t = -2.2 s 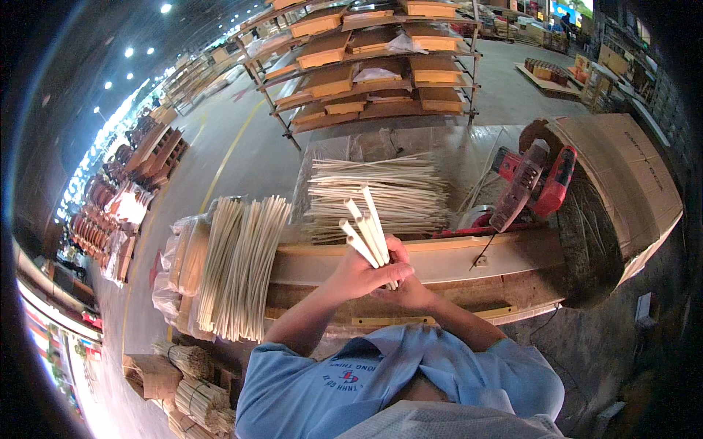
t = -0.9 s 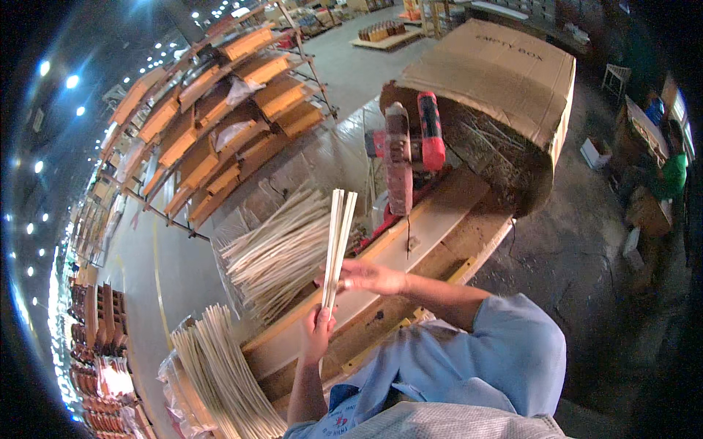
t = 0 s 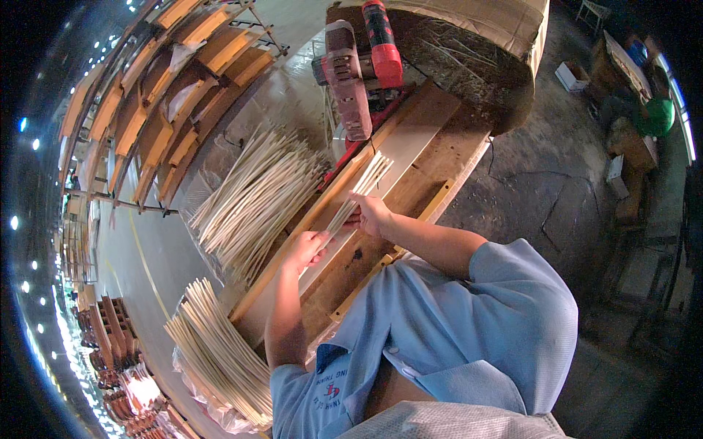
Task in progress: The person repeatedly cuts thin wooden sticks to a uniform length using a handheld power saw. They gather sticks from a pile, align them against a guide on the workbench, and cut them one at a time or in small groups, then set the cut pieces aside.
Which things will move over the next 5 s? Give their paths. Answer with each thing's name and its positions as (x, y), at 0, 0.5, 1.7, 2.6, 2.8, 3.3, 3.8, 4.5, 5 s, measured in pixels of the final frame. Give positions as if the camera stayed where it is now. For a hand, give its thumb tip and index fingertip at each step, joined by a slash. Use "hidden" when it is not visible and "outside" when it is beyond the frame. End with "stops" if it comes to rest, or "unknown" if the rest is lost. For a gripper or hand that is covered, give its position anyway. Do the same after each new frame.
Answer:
bundle of thin wooden sticks: (338, 219) (334, 220) (330, 226) (327, 223) stops
left hand: (327, 232)/(333, 243) (325, 229)/(331, 242) (324, 232)/(330, 243) (321, 228)/(316, 241) (317, 231)/(312, 231) (356, 198)/(356, 189) (359, 197)/(361, 188) stops
right hand: (347, 192)/(341, 201) (340, 195)/(340, 200) (348, 207)/(354, 204) (359, 210)/(357, 180) (357, 211)/(356, 181) (362, 211)/(356, 173) (385, 159)/(387, 151) stops

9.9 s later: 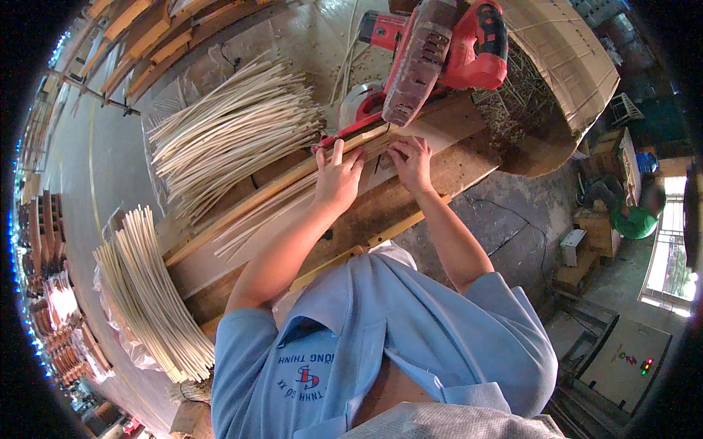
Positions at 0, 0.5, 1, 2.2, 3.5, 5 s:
red power saw: (432, 54) (432, 54) (432, 54) (432, 54) (417, 76) (413, 93)
right hand: (389, 152)/(391, 144) (383, 171)/(386, 146) (387, 171)/(385, 153) (460, 103)/(453, 108) (451, 75)/(455, 61) (436, 149)/(435, 132)

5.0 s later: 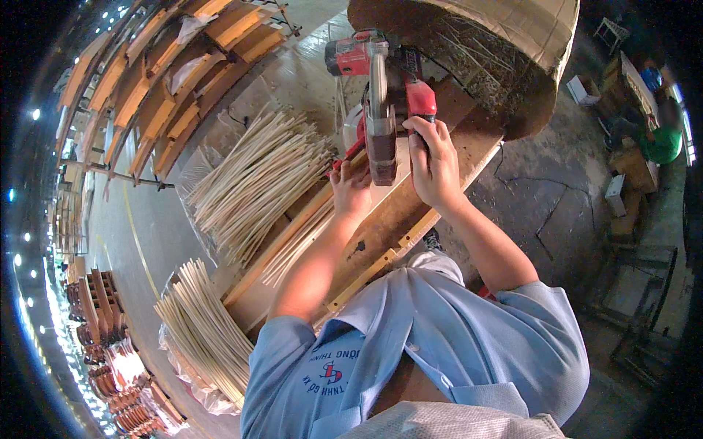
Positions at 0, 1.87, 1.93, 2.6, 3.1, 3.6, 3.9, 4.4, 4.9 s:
bundle of thin wooden sticks: (316, 222) (315, 228) (308, 221) (250, 188) hidden hidden hidden hidden hidden
red power saw: (390, 99) (386, 57) stops
left hand: (367, 179)/(374, 168) (340, 208)/(333, 182) (333, 209)/(324, 182) (275, 180)/(263, 166) (226, 274)/(221, 273) (245, 355)/(239, 356) (249, 350)/(241, 349) (250, 345)/(245, 343) (249, 345)/(246, 343)
right hand: (418, 138)/(411, 124) (356, 160)/(347, 164) (356, 159)/(343, 164) (326, 226)/(329, 224) (307, 225)/(312, 229) (249, 324)/(256, 324) (244, 322)/(249, 322) (242, 325)/(247, 323) (249, 315)/(253, 316)

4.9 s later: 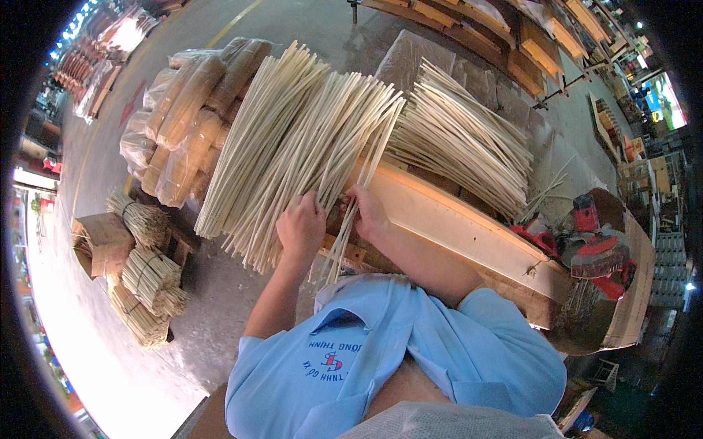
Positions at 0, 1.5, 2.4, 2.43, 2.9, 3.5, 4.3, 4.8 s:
bundle of thin wooden sticks: (358, 195) (501, 227) (505, 247) (505, 244) (498, 241) (489, 261) (498, 248) (489, 238)
left hand: (317, 204)/(312, 197) (477, 230)/(484, 222) (491, 274)/(490, 269) (491, 275)/(489, 269) (492, 282)/(499, 275) (481, 263)/(484, 248) (484, 246)/(471, 241) (479, 233)/(464, 236)
right hand: (346, 186)/(345, 191) (502, 267)/(497, 258) (497, 267)/(493, 273) (495, 265)/(491, 271) (503, 261)/(503, 262) (494, 278)/(496, 271) (508, 270)/(520, 261) (502, 262)/(519, 251)

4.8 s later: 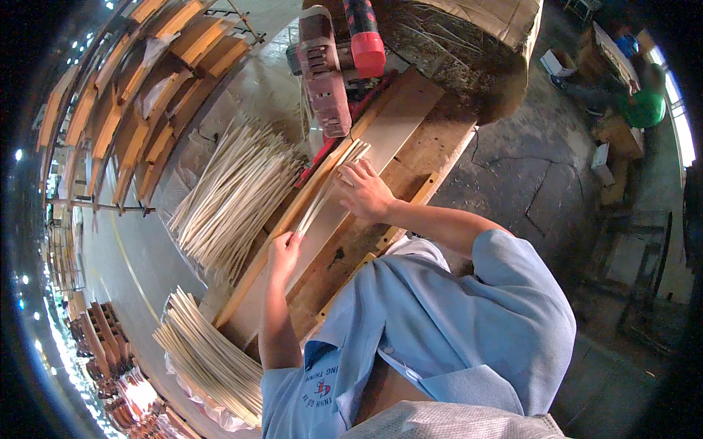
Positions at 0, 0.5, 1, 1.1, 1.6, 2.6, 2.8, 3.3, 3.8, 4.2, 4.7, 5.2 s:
left hand: (300, 231)/(303, 243) (298, 229)/(303, 243) (297, 228)/(303, 242) (296, 227)/(303, 242) (296, 228)/(303, 243) (291, 229)/(297, 244) (293, 229)/(296, 245) (282, 230)/(278, 224) (340, 193)/(340, 177) stops
right hand: (342, 203)/(334, 177) (340, 201)/(334, 173) (343, 202)/(334, 177) (344, 201)/(335, 178) (342, 197)/(333, 176) (339, 198)/(335, 171) (342, 198)/(337, 170) (342, 203)/(337, 170) (349, 198)/(339, 169) (372, 155)/(371, 145) (370, 151)/(372, 148) (367, 153)/(367, 148)

